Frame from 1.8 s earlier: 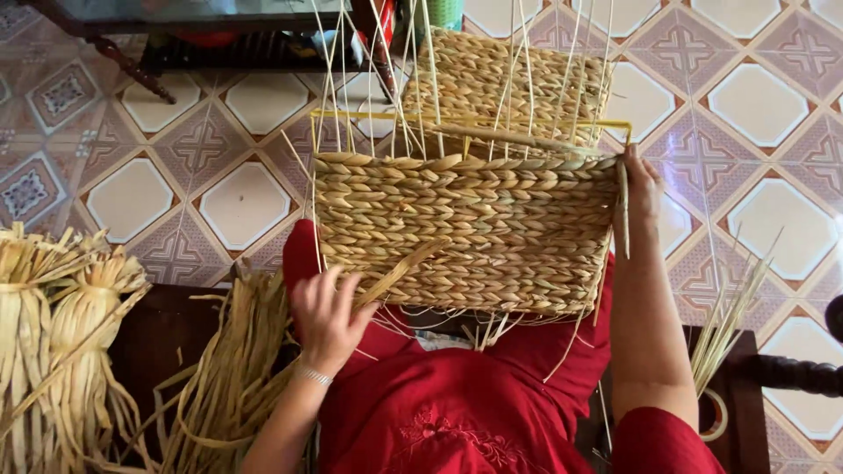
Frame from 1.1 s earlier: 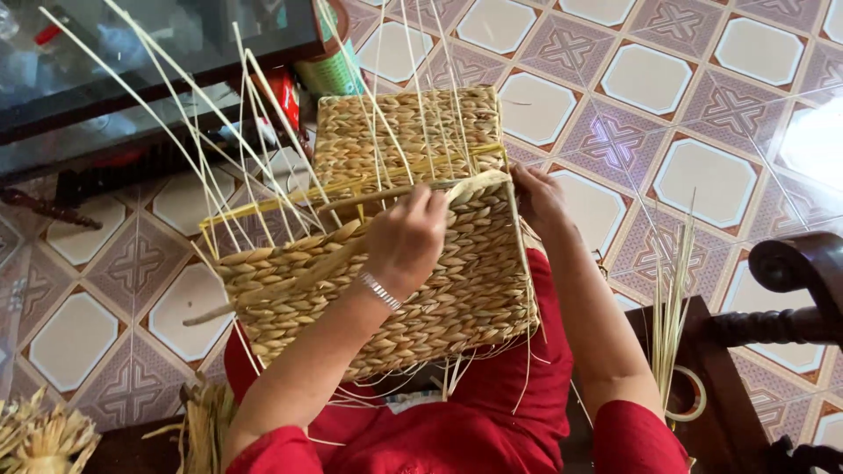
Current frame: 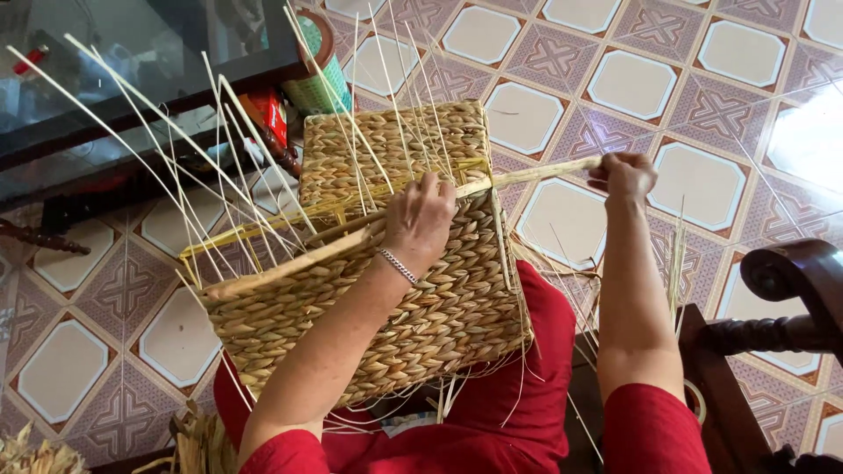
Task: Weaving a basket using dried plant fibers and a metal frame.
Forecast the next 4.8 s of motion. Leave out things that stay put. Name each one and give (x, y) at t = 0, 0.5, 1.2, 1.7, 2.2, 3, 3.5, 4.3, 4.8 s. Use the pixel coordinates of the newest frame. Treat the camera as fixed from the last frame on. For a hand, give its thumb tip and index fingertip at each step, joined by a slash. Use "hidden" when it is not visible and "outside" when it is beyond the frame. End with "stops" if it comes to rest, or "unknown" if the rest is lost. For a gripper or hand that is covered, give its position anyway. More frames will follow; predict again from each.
partly woven basket on a yellow metal frame: (362, 292) (348, 299) (348, 300) (348, 299) (346, 299) (343, 298) (346, 295) (341, 299) (350, 300)
long dried plant fiber strand: (395, 219) (477, 188) (410, 236) (329, 181) (359, 221) (324, 244) (326, 252) (320, 277) (396, 311)
left hand: (434, 201)/(437, 189) (460, 204)/(466, 190) (479, 189)/(477, 174) (432, 213)/(432, 209) (445, 183)/(441, 188) (410, 213)/(406, 186) (389, 229)/(379, 211) (418, 199)/(416, 190) (432, 201)/(430, 206)
right hand: (607, 154)/(611, 154) (647, 177)/(649, 173) (536, 188)/(520, 153) (458, 183)/(459, 181) (463, 186)/(463, 175) (448, 185)/(448, 184) (450, 175)/(453, 167) (441, 193)/(439, 186) (448, 190)/(443, 184)

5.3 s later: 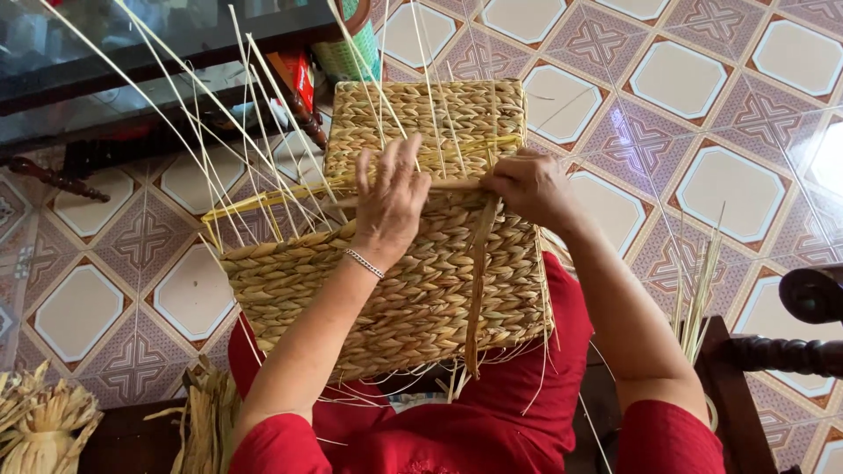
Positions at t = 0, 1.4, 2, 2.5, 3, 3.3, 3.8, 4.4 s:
long dried plant fiber strand: (479, 276) (418, 89) (357, 173) (362, 251) (357, 226) (351, 228) (371, 252) (394, 280)
left hand: (421, 181)/(423, 172) (458, 184)/(455, 182) (460, 212)/(463, 202) (414, 223)/(408, 212) (427, 224)/(424, 209) (436, 195)/(431, 179) (439, 177)/(439, 185) (438, 216)/(437, 199)
right hand: (489, 183)/(486, 181) (485, 184)/(488, 184) (469, 178)/(469, 171) (467, 169)/(469, 169) (465, 185)/(454, 172) (456, 186)/(455, 177) (464, 183)/(463, 182) (450, 184)/(453, 179)

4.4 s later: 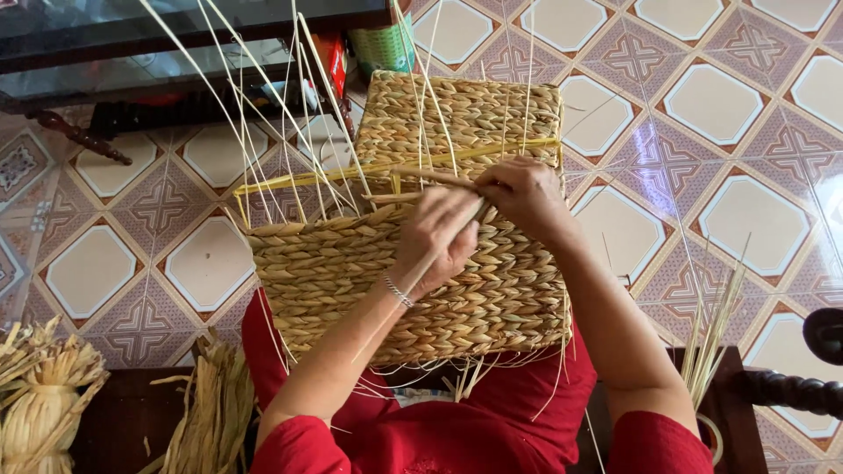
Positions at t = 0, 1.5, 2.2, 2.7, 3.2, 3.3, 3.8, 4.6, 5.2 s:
long dried plant fiber strand: (419, 274) (422, 157) (392, 151) (395, 219) (390, 221) (392, 219) hidden hidden hidden
left hand: (470, 215)/(471, 198) (463, 205)/(461, 200) (468, 211)/(471, 208) (417, 211)/(413, 214) (467, 256)/(441, 205) (449, 246)/(439, 215) (414, 178)/(400, 156) (430, 202)/(426, 182) (411, 207)/(405, 208)
right hand: (484, 185)/(486, 180) (478, 189)/(484, 185) (477, 187)/(479, 171) (471, 187)/(471, 188) (479, 178)/(488, 173) (475, 179)/(474, 180) (468, 194)/(470, 186) (456, 196)/(454, 189) (455, 188)/(456, 182)

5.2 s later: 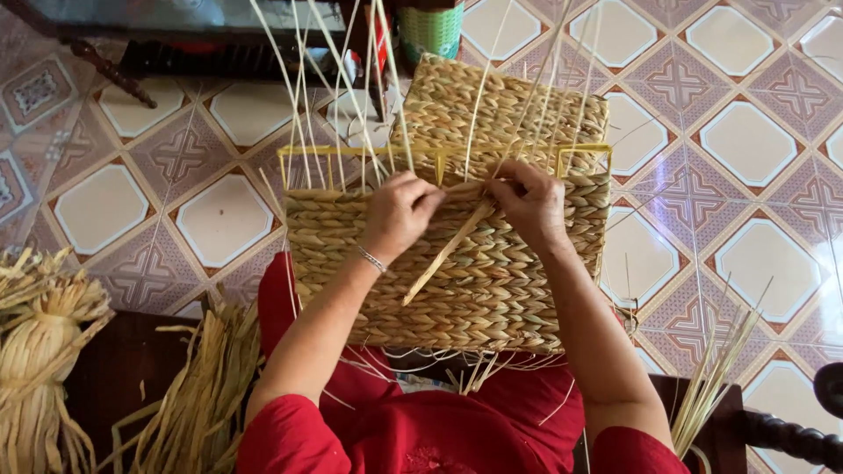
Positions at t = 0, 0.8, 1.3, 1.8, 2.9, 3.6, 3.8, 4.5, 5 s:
partly woven basket on a yellow metal frame: (445, 255) (469, 233) (468, 229) (466, 225) (451, 259) (448, 261) (446, 262) (454, 263) (452, 266)
long thin dried plant fiber strand: hidden hidden hidden (209, 401) (497, 203) (444, 211) (423, 222) (385, 243) (392, 297)
left hand: (439, 197)/(432, 198) (185, 322)/(183, 318) (243, 320)/(235, 322) (241, 322)/(243, 309) (492, 189)/(485, 184) (471, 195)/(477, 188) (468, 249)/(472, 195) (472, 182)/(466, 185) (463, 200)/(462, 201)
right hand: (488, 182)/(490, 177) (531, 172)/(526, 167) unknown

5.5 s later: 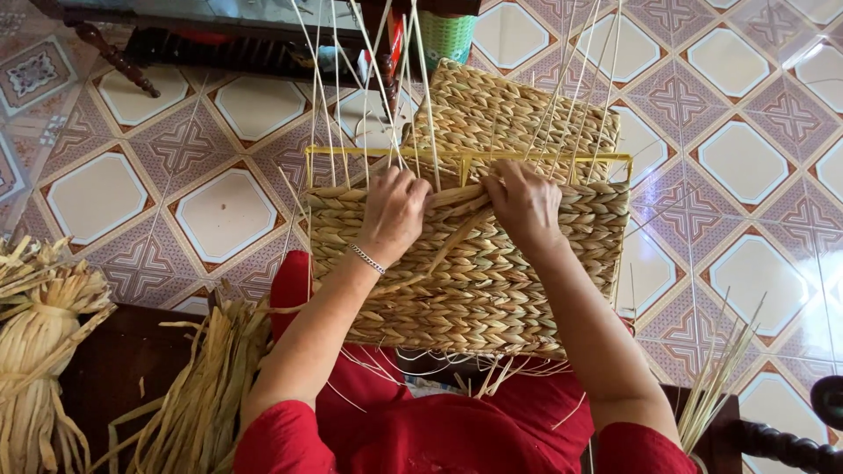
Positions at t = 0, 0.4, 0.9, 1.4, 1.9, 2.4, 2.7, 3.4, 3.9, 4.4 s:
long thin dried plant fiber strand: (419, 276) (394, 228) (360, 161) (377, 120) (405, 89) (417, 96) (427, 113) (499, 264) (523, 260) (501, 240)
left hand: (425, 193)/(424, 190) (440, 220)/(444, 204) (463, 194)/(463, 185) (450, 178)/(455, 180) (460, 179)/(463, 181) (462, 180)/(463, 174) (461, 178)/(458, 185) (450, 191)/(454, 185) (455, 183)/(453, 178) (456, 194)/(455, 181)
right hand: (486, 174)/(498, 172) (485, 183)/(478, 178) (480, 184)/(482, 179) (487, 172)/(497, 154) (471, 174)/(475, 179) (484, 171)/(493, 163) (488, 153)/(497, 133) (482, 171)/(496, 162) (482, 183)/(490, 161) (468, 181)/(486, 161)

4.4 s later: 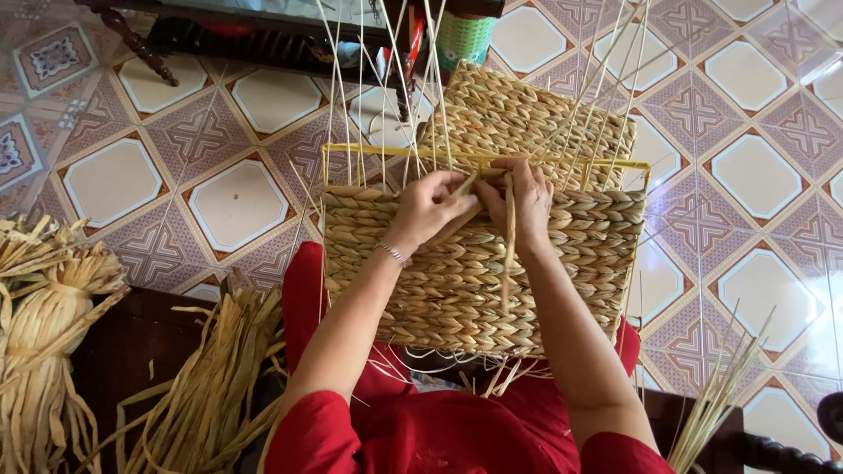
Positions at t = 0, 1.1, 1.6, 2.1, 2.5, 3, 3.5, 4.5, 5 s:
partly woven basket on a yellow metal frame: (479, 261) (483, 259) (484, 257) (492, 254) (494, 256) (492, 260) (497, 257) (501, 234) (485, 236)
long thin dried plant fiber strand: (510, 244) (570, 150) (546, 139) (344, 197) (364, 218) (382, 207) (401, 197) (421, 263) (426, 255)
left hand: (466, 196)/(466, 183) (441, 206)/(443, 208) (423, 218)/(429, 213) (326, 181)/(339, 185) (445, 230)/(431, 211) (453, 172)/(453, 166) (475, 205)/(475, 206) (229, 243)/(227, 240) (245, 294)/(229, 293)
right hand: (479, 184)/(497, 164) (497, 173)/(514, 164) (491, 185)/(490, 180) (492, 183)/(497, 186) (488, 174)/(489, 166) (482, 184)/(482, 181) (479, 180)/(476, 178) (498, 167)/(499, 164) (498, 165)/(497, 161)

